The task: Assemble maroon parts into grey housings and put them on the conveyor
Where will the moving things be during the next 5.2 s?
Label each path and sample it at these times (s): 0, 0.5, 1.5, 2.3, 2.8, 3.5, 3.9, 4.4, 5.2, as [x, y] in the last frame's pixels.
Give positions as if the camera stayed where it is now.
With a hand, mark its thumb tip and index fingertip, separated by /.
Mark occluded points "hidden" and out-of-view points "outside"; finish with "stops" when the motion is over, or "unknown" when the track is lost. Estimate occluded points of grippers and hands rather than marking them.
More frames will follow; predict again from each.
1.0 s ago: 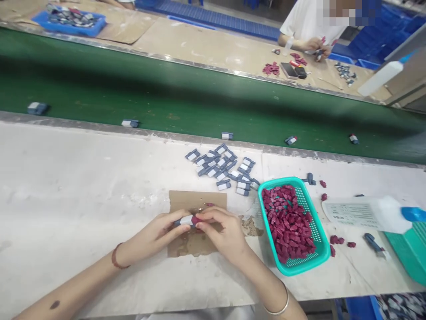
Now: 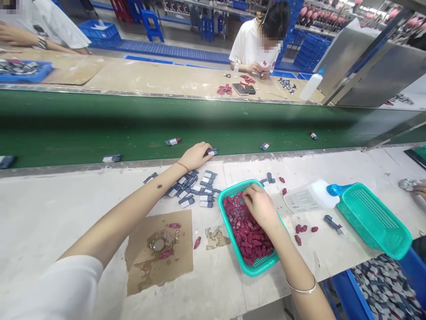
grey housing with white label: [212, 152] [180, 168] [161, 223] [156, 240] [147, 241] [141, 206] [147, 149] [179, 148] [179, 148]
maroon plastic part: hidden hidden [131, 238] [139, 232] [132, 234] [136, 201] [154, 146] [187, 147] [187, 147]
grey housing with white label: [112, 158] [112, 158] [112, 158] [112, 158] [112, 158] [112, 158] [112, 158] [112, 158] [241, 153]
grey housing with white label: [5, 162] [5, 162] [5, 162] [5, 162] [5, 162] [5, 162] [78, 171] [131, 177] [131, 175]
left hand: [212, 156]/[213, 153] [172, 173]/[166, 166] [117, 226]/[124, 220] [134, 242]/[140, 236] [136, 243]/[142, 236] [147, 204]/[152, 200] [147, 149]/[148, 147] [149, 164]/[148, 162] [241, 157]/[242, 152]
right hand: [244, 197]/[240, 198] [243, 197]/[239, 199] [145, 240]/[133, 244] [150, 233]/[143, 230] [146, 236]/[136, 236] [169, 219]/[163, 212] [174, 228]/[160, 224] [172, 246]/[163, 246] [276, 216]/[265, 209]

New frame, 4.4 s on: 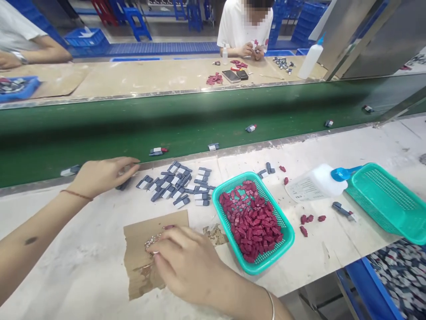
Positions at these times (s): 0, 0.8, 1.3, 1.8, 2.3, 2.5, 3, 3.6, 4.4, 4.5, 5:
grey housing with white label: [214, 147] [237, 146] [210, 156] [145, 208] [148, 222] [153, 226] [153, 239] [134, 246] [148, 145] [155, 141] [127, 141]
maroon plastic part: hidden hidden [192, 230] [130, 254] [123, 245] [122, 242] [102, 244] [101, 249] [154, 143] [156, 143] [162, 139]
grey housing with white label: [71, 171] [71, 171] [71, 171] [71, 171] [71, 171] [71, 171] [71, 171] [71, 171] [71, 171] [71, 171] [199, 144]
left hand: [138, 167]/[138, 165] [236, 149]/[238, 143] [190, 163]/[194, 153] [84, 225]/[95, 217] [89, 233]/[112, 234] [97, 238]/[119, 237] [122, 246]/[139, 245] [127, 249]/[139, 249] [160, 144]/[160, 144] [168, 143]/[168, 140] [196, 145]/[197, 145]
right hand: [160, 252]/[151, 252] [277, 209]/[265, 201] [207, 229]/[202, 221] [152, 241]/[147, 251] [147, 238]/[142, 246] [147, 235]/[142, 242] [130, 237]/[133, 237] [125, 245]/[128, 246] [177, 239]/[164, 231] [215, 218]/[208, 214] [237, 194]/[229, 190]

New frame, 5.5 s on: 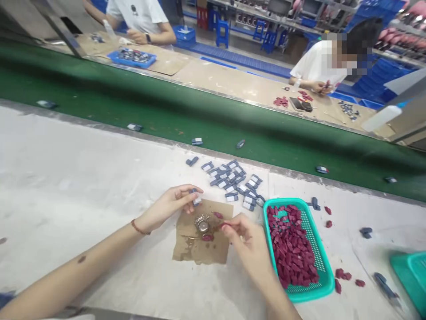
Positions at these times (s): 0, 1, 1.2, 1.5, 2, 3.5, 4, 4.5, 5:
grey housing with white label: [196, 197] [188, 210] [188, 215] [191, 219] [193, 225] [254, 151] stops
maroon plastic part: [226, 227] [203, 221] [209, 219] [208, 219] [201, 220] [258, 148] stops
grey housing with white label: [196, 141] [196, 141] [196, 141] [196, 141] [196, 141] [196, 141] [196, 141] [304, 170] [222, 199]
grey housing with white label: [135, 127] [135, 127] [135, 127] [135, 127] [135, 127] [208, 148] [207, 155] [206, 161] [206, 161]
left hand: [203, 195]/[202, 193] [188, 206]/[188, 201] [188, 208]/[182, 207] [189, 215]/[189, 210] [194, 224]/[190, 219] [215, 150]/[211, 147] [253, 159]/[249, 158] [278, 170]/[283, 165] [226, 202]/[219, 195]
right hand: [225, 224]/[225, 230] [205, 222]/[202, 229] [210, 217]/[209, 224] [208, 218]/[208, 224] [203, 218]/[205, 221] [228, 227]/[223, 214] [221, 238]/[211, 230] [293, 234]/[288, 228] [291, 230]/[285, 221]

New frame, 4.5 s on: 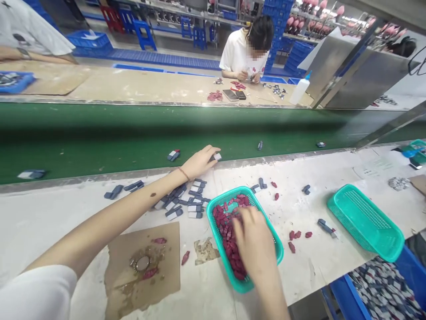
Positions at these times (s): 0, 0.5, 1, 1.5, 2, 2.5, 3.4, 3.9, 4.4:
grey housing with white label: [216, 156] [113, 226] [25, 265] [22, 256] [18, 257] [29, 262] [80, 265] [87, 266] [90, 245]
maroon plastic part: hidden [206, 218] [78, 248] [74, 267] [77, 267] [73, 265] [65, 261] [75, 263] [102, 241]
left hand: [216, 162]/[220, 155] [132, 225]/[139, 217] [91, 254]/[111, 244] [90, 248]/[105, 239] [92, 246]/[107, 236] [96, 249]/[110, 244] [110, 259]/[117, 268] [112, 262]/[117, 271] [111, 241]/[123, 240]
right hand: [232, 220]/[228, 217] [223, 219]/[218, 212] [129, 241]/[132, 234] [124, 258]/[114, 262] [118, 260]/[122, 270] [128, 258]/[124, 271] [117, 246]/[125, 248] [119, 254]/[120, 255] [134, 247]/[133, 235]

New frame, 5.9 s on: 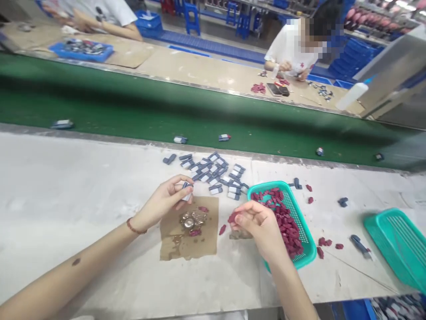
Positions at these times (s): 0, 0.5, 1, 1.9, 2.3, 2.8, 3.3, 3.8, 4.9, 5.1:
grey housing with white label: [187, 190] [169, 203] [174, 214] [175, 218] [174, 219] [174, 219] [178, 184] [245, 142] stops
maroon plastic part: [234, 217] [182, 220] [184, 219] [186, 215] [182, 215] [182, 218] [189, 185] [251, 143] stops
left hand: [198, 186]/[193, 186] [162, 201]/[163, 199] [166, 211]/[167, 205] [174, 218]/[171, 215] [175, 220]/[173, 216] [178, 221]/[178, 217] [183, 186]/[179, 182] [191, 136]/[191, 136] [239, 162]/[240, 163] [278, 157]/[283, 150]
right hand: [232, 217]/[233, 214] [185, 220]/[176, 224] [186, 219]/[177, 225] [184, 215]/[187, 212] [184, 215]/[183, 215] [185, 217]/[182, 222] [196, 219]/[190, 215] [192, 236]/[187, 236] [276, 205]/[270, 205] [287, 205]/[281, 203]

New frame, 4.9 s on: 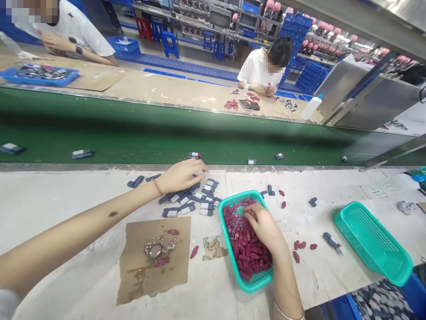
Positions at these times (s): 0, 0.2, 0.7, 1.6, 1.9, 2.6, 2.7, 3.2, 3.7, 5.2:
grey housing with white label: [252, 162] [252, 162] [256, 163] [98, 238] [116, 238] [119, 239] [122, 237] [127, 248] [126, 250] [183, 151]
maroon plastic part: hidden [247, 212] [247, 204] [162, 244] [160, 244] [167, 237] [168, 235] [163, 241] [153, 248] [189, 150]
grey housing with white label: [11, 148] [11, 148] [11, 148] [11, 148] [11, 148] [11, 148] [11, 148] [11, 148] [11, 148] [157, 169]
left hand: [205, 175]/[209, 175] [247, 165]/[252, 158] [258, 165]/[260, 162] [97, 216]/[103, 230] [115, 238]/[127, 236] [113, 237]/[127, 235] [110, 237]/[129, 240] [124, 247]/[137, 249] [128, 249]/[138, 254] [165, 164]/[161, 168]
right hand: [247, 214]/[241, 214] [252, 212]/[248, 211] [261, 208]/[254, 204] [143, 243]/[140, 252] [145, 246]/[143, 257] [150, 238]/[144, 246] [152, 235]/[146, 243] [142, 234]/[145, 237] [135, 243]/[133, 248] [168, 244]/[155, 239]

